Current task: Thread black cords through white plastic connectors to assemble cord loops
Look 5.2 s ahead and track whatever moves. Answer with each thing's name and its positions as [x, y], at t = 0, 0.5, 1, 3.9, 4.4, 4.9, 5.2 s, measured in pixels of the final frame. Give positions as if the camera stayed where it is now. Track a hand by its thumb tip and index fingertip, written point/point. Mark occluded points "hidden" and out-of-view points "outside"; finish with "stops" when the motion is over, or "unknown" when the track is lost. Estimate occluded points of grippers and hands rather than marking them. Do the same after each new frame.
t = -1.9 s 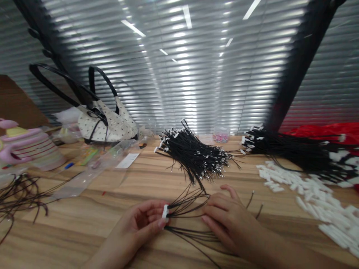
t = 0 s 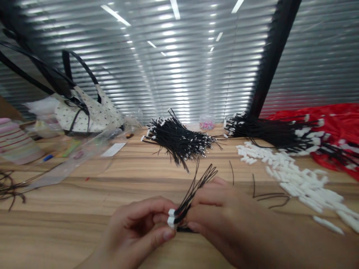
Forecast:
white connectors with looped black cords: [174, 219] [161, 200] [156, 200] [174, 228] [174, 227] [178, 229] [178, 224]
left hand: [179, 228]/[179, 214] [166, 211]/[163, 192] [161, 199]/[163, 188] [177, 239]/[178, 218] [177, 240]/[178, 219] [180, 241]/[181, 224] [183, 232]/[183, 214]

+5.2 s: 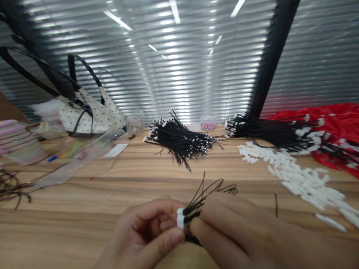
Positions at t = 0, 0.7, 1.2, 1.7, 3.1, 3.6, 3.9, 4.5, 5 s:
white connectors with looped black cords: [183, 220] [173, 230] [175, 253] [178, 210] [170, 197] [174, 210] [179, 207] [178, 215] [178, 217]
left hand: [188, 228]/[188, 210] [175, 243]/[177, 221] unknown
right hand: [206, 231]/[206, 251] [221, 180]/[232, 194] [208, 185]/[222, 197] [229, 183]/[247, 183] [308, 127]/[290, 171] [220, 216]/[215, 235] [197, 232]/[193, 234] [209, 225]/[204, 245] [208, 227]/[202, 246]

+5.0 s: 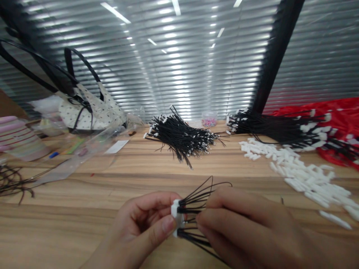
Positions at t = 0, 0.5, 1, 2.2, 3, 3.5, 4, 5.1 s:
white connectors with looped black cords: [178, 214] [178, 215] [183, 216] [187, 218] [163, 198] [170, 231] [168, 214] [177, 212]
left hand: [174, 217]/[176, 200] [176, 220]/[176, 202] [185, 222]/[186, 205] [191, 227]/[188, 214] [164, 203]/[161, 190] unknown
right hand: [208, 224]/[202, 243] [209, 225]/[207, 244] [208, 219]/[212, 242] [207, 220]/[212, 246] [210, 195]/[210, 209] [205, 193]/[210, 205] [206, 190]/[220, 199] [188, 226]/[202, 243]

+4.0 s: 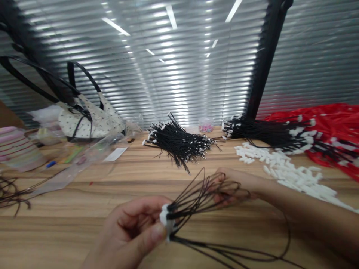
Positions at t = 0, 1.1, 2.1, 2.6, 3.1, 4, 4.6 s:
white connectors with looped black cords: [168, 218] [177, 216] [177, 223] [157, 192] [158, 191] [167, 209] [173, 211]
left hand: [169, 217]/[166, 202] [175, 224]/[173, 204] unknown
right hand: [204, 195]/[218, 203] [187, 228]/[201, 245] [207, 222]/[206, 238] [268, 145]/[257, 153] [295, 98]/[269, 155] [201, 199]/[196, 209] [198, 216]/[192, 231]

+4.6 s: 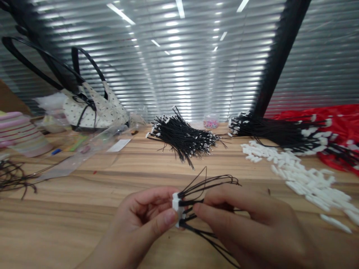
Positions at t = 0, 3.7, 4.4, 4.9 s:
white connectors with looped black cords: [179, 205] [190, 213] [175, 189] [172, 204]
left hand: [180, 211]/[179, 194] [192, 218]/[188, 202] [177, 193]/[176, 183] [175, 208]/[170, 192]
right hand: [206, 212]/[198, 227] [217, 233]/[210, 257] [208, 198]/[206, 201] [204, 190]/[207, 188]

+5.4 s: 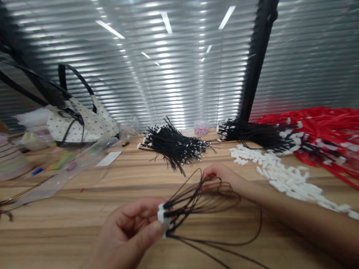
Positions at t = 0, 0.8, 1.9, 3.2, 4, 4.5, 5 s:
white connectors with looped black cords: [165, 217] [164, 201] [168, 210] [162, 201] [163, 211] [165, 214] [164, 215]
left hand: [163, 213]/[160, 200] [171, 206]/[165, 192] [170, 219]/[169, 202] [167, 205]/[164, 192] [161, 217]/[161, 199] [163, 222]/[162, 204] [163, 223]/[162, 204]
right hand: [196, 193]/[201, 191] [190, 215]/[192, 224] [185, 226]/[191, 234] [240, 138]/[236, 149] unknown

